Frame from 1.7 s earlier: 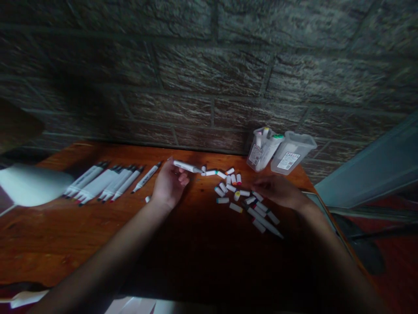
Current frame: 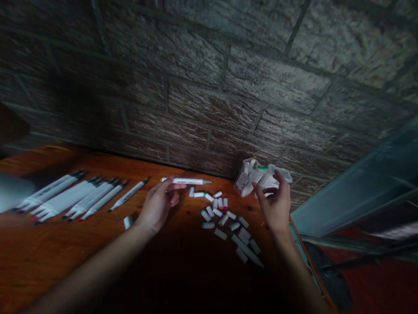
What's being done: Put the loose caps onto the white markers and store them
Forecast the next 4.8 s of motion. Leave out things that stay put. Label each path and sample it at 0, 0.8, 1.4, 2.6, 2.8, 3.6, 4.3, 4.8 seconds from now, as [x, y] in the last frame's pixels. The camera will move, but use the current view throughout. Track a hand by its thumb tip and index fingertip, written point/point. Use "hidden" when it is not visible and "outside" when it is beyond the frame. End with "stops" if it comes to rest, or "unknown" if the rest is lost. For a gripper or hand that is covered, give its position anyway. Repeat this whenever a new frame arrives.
white marker: [187, 181] [177, 180] [184, 180] [180, 181] stops
clear plastic box with markers: [251, 178] [251, 184] [253, 213] [255, 195] [257, 196] [253, 194] [247, 191] [247, 191]
right hand: [257, 184]/[273, 171] [252, 194]/[256, 167] [263, 230]/[263, 192] [275, 209]/[288, 180] [277, 210]/[290, 180] [263, 201]/[269, 180] [259, 178]/[260, 187] [256, 179]/[263, 188]

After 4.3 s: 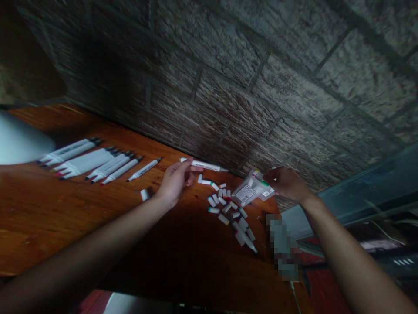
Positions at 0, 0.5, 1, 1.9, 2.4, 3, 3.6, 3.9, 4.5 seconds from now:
white marker: [204, 165] [206, 165] [205, 165] [214, 167] [211, 186] [203, 208] stops
white marker: hidden hidden hidden [294, 182] [291, 195] [243, 260] [252, 288] [212, 250] hidden
white marker cap: hidden hidden hidden [322, 183] [315, 197] [256, 261] [291, 255] [315, 251] [255, 273]
left hand: [195, 160]/[196, 167] [195, 159]/[198, 168] [195, 159]/[195, 168] [203, 165]/[201, 170] [208, 173]/[205, 170] [195, 218]/[196, 210] [240, 292]/[236, 276] [220, 235]/[216, 241] [197, 190]/[195, 188]
right hand: [265, 177]/[264, 185] [262, 177]/[267, 186] [260, 175]/[265, 186] [330, 182]/[325, 177] [324, 200]/[317, 192] [263, 269]/[259, 255] [245, 268]/[243, 292] [323, 242]/[329, 274] [248, 271]/[244, 269]

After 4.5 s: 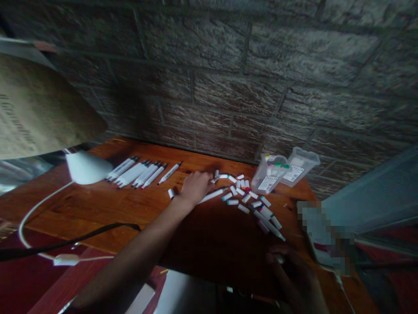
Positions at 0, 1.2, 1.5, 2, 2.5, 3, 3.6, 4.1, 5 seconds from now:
white marker: [212, 194] [212, 194] [212, 194] [212, 194] [210, 183] [216, 162] [219, 173] [226, 178] [270, 174]
white marker: hidden [231, 227] [236, 243] [245, 236] [241, 230] stops
white marker cap: [280, 259] [247, 224] [257, 243] [260, 241] hidden hidden hidden hidden hidden
white marker cap: hidden hidden hidden hidden hidden [244, 196] [234, 194] [234, 190] hidden
left hand: [213, 183]/[212, 182] [219, 234]/[226, 226] [231, 249]/[236, 239] [245, 241]/[243, 230] [214, 184]/[214, 186] [213, 157]/[215, 153] [216, 166]/[219, 162] [226, 178]/[229, 174] [230, 178]/[230, 181]
right hand: [271, 256]/[269, 255] [252, 230]/[244, 217] [255, 237]/[262, 257] [258, 234]/[260, 252] [255, 229]/[257, 228] [245, 198]/[244, 197] [235, 197]/[233, 194] [234, 195]/[230, 196] [273, 174]/[263, 181]

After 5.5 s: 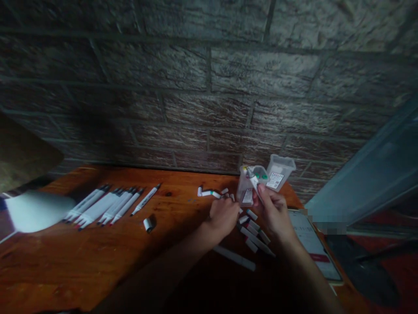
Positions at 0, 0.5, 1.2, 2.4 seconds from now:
white marker: [257, 187] [228, 196] [226, 203] [221, 217]
white marker cap: hidden hidden [240, 213] [232, 223]
white marker cap: hidden [199, 179] [211, 188] [210, 212]
left hand: [239, 210]/[237, 213] [195, 176]/[195, 177] [207, 186]/[210, 182] [211, 197]/[203, 218]
right hand: [260, 186]/[256, 201] [230, 202]/[226, 209] [225, 209]/[222, 203] [214, 220]/[213, 224]

